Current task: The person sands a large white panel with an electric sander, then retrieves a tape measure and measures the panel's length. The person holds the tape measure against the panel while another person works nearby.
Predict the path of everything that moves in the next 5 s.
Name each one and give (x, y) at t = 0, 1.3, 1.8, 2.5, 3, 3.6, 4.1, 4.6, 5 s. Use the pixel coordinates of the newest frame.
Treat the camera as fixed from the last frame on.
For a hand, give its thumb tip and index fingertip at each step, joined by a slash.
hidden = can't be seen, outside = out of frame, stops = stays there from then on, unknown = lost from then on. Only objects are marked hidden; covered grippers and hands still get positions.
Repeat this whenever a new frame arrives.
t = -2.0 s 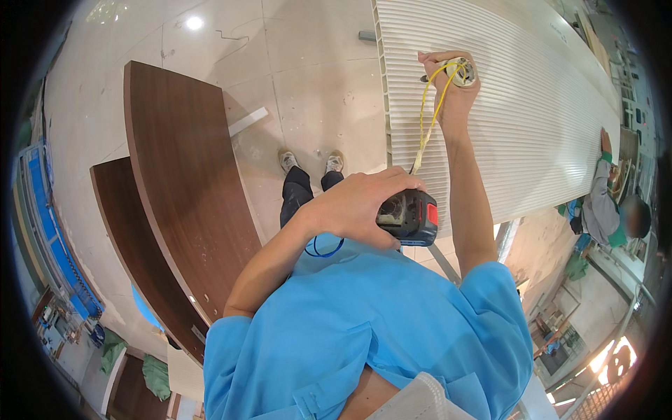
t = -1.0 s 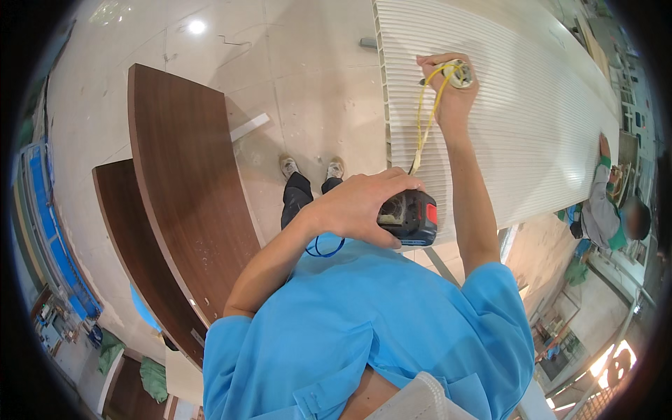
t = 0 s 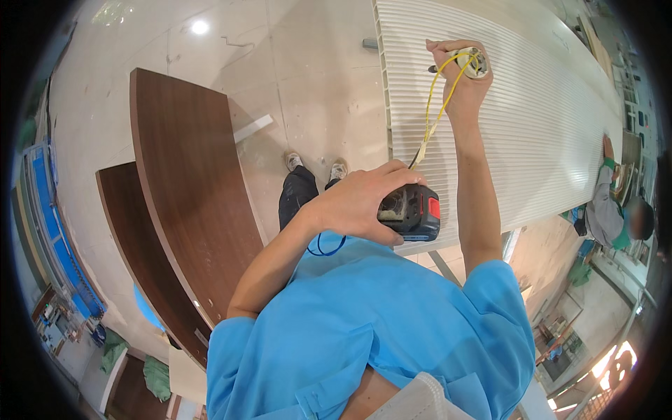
black battery pack with red button: (411, 212) (404, 205) (405, 195) (409, 195) (408, 188) (409, 185) (409, 178) (406, 171) (406, 168)
small cylindrical rotary sander with yellow wires: (469, 63) (474, 92) (477, 82) (470, 76) (474, 69) (480, 62) (474, 56) (469, 50) (474, 45)
left hand: (394, 239)/(421, 184) (380, 229)/(421, 181) (383, 220)/(421, 171) (385, 220)/(424, 169) (385, 213)/(422, 162) (386, 212)/(425, 159) (386, 206)/(422, 155) (383, 200)/(420, 146) (382, 196)/(417, 143)
right hand: (434, 54)/(443, 51) (446, 77)/(456, 72) (447, 69)/(459, 63) (442, 64)/(453, 60) (443, 59)/(454, 52) (447, 50)/(461, 48) (444, 45)/(456, 41) (440, 40)/(451, 35) (443, 35)/(454, 30)

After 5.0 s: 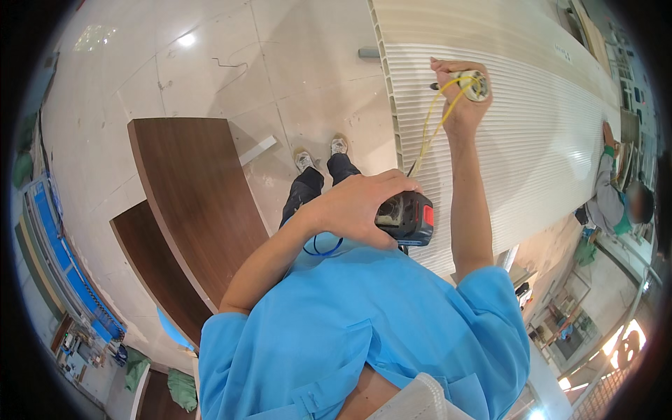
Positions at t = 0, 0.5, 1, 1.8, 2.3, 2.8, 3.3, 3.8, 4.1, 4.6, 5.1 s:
black battery pack with red button: (406, 218) (406, 215) (406, 208) (406, 199) (405, 194) (404, 191) (407, 186) stops
small cylindrical rotary sander with yellow wires: (470, 85) (461, 78) (456, 70) (455, 59) (450, 56) (450, 47) (456, 39) (459, 44) (453, 44) (456, 44) (461, 41)
left hand: (387, 245)/(416, 192) (387, 243)/(416, 190) (390, 237)/(417, 182) (390, 229)/(417, 172) (389, 224)/(417, 169) (390, 220)/(417, 163) (392, 217)/(419, 160) stops
right hand: (439, 75)/(450, 71) (431, 67)/(442, 63) (427, 62)/(435, 56) (426, 51)/(435, 45) (422, 47)/(430, 40) (419, 39)/(429, 35) (424, 30)/(434, 27) (427, 34)/(436, 31) (422, 36)/(430, 31) (426, 34)/(435, 32) (426, 31)/(436, 28)

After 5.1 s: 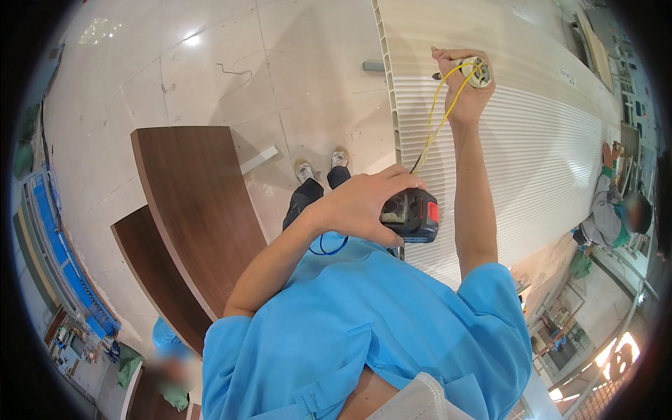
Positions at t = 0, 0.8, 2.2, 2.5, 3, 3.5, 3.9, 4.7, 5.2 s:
black battery pack with red button: (411, 215) (412, 202) (414, 179) (414, 174) (416, 160) (417, 143) (417, 131) (331, 89) hidden
small cylindrical rotary sander with yellow wires: (474, 72) (461, 60) (467, 32) (462, 28) (465, 7) outside outside outside (645, 169)
left hand: (395, 243)/(422, 188) (397, 231)/(423, 178) (399, 211)/(423, 152) (401, 204)/(423, 146) (404, 192)/(424, 131) (405, 176)/(423, 116) (404, 165)/(423, 104) (296, 122)/(347, 61) unknown
right hand: (440, 59)/(450, 57) (432, 52)/(439, 48) (432, 24)/(440, 21) (430, 18)/(439, 15) (428, 3)/(434, 0) outside outside outside unknown

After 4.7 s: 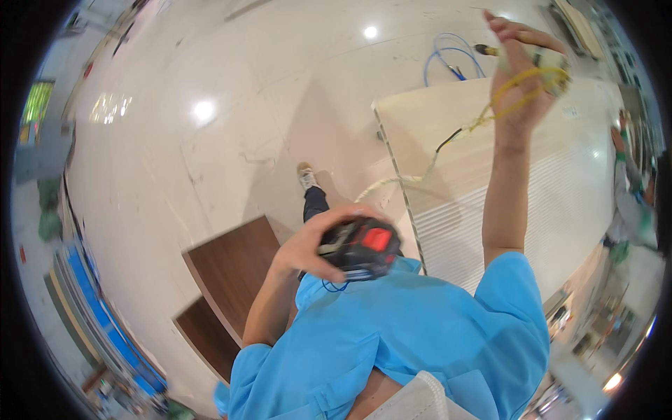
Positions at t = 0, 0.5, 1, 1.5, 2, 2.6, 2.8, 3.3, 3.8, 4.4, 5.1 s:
black battery pack with red button: (362, 248) outside outside (543, 8) (584, 105) (583, 103) (582, 107) (584, 111) stops
small cylindrical rotary sander with yellow wires: (538, 65) (619, 287) (554, 273) (428, 193) (489, 127) (504, 125) (503, 125) (504, 119) (503, 122) (506, 138) (513, 162)
left hand: (341, 282)/(370, 212) outside outside (545, 2)/(552, 16) (582, 107)/(592, 104) (582, 107)/(590, 100) (581, 109)/(590, 104) (582, 112)/(592, 111) (583, 113)/(592, 111) unknown
right hand: (518, 44)/(520, 40) (630, 295)/(638, 274) (571, 273)/(569, 272) (453, 235)/(452, 231) (498, 135)/(492, 135) (515, 127)/(513, 131) (514, 127)/(512, 132) (514, 125)/(513, 126) (513, 127)/(512, 132) (513, 142)/(514, 147) (522, 167)/(520, 171)

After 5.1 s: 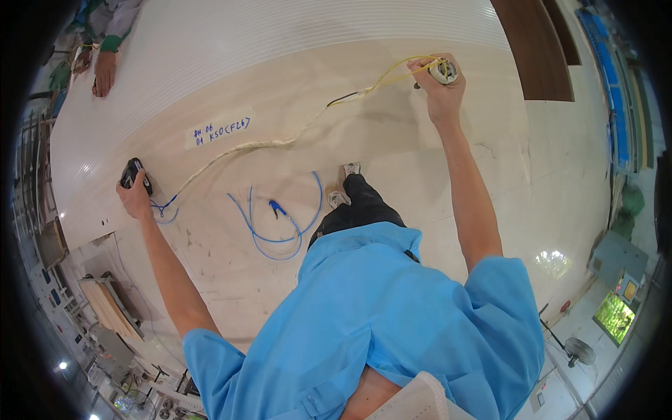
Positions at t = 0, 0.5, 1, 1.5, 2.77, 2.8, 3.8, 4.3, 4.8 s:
black battery pack with red button: (134, 176) (136, 157) (137, 158) (136, 157) (137, 157) (137, 158) (145, 150) (152, 138) (151, 141)
small cylindrical rotary sander with yellow wires: (442, 71) (449, 50) (432, 35) (431, 23) (435, 32) (434, 34) (431, 33) (477, 30) (484, 33)
left hand: (141, 170)/(119, 181) (145, 151)/(121, 162) (145, 152)/(121, 164) (144, 152)/(121, 164) (144, 152)/(122, 163) (145, 152)/(123, 163) (154, 143)/(133, 153) (167, 136)/(140, 149) (162, 136)/(144, 147)
right hand: (416, 62)/(424, 59) (415, 47)/(424, 46) (407, 32)/(413, 30) (404, 21)/(410, 18) (406, 29)/(416, 28) (406, 30)/(416, 29) (405, 29)/(415, 27) (456, 19)/(464, 12) (463, 16)/(467, 14)

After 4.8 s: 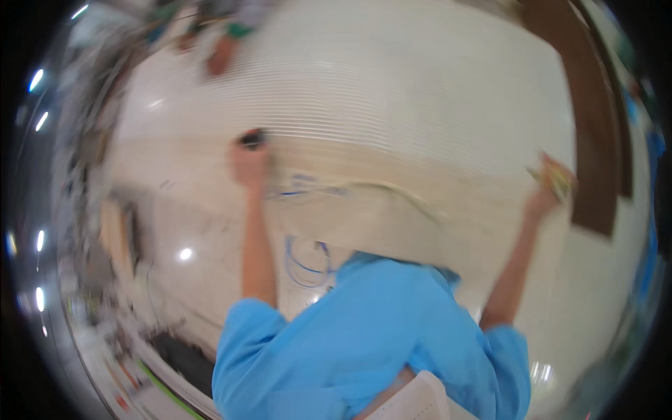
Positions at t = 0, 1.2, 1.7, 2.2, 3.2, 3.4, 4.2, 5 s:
black battery pack with red button: (252, 140) (240, 130) stops
small cylindrical rotary sander with yellow wires: (554, 182) (517, 156) (523, 149) (523, 146) (519, 145) (525, 140) (520, 137) (523, 130)
left hand: (265, 142)/(243, 140) (252, 128)/(222, 131) (250, 130)/(221, 132) stops
right hand: (545, 162)/(549, 160) (498, 146)/(505, 144) (502, 139)/(510, 138) (504, 137)/(511, 135) (501, 134)/(507, 132) (505, 132)/(511, 129) (501, 126)/(509, 124) (502, 119)/(509, 119)

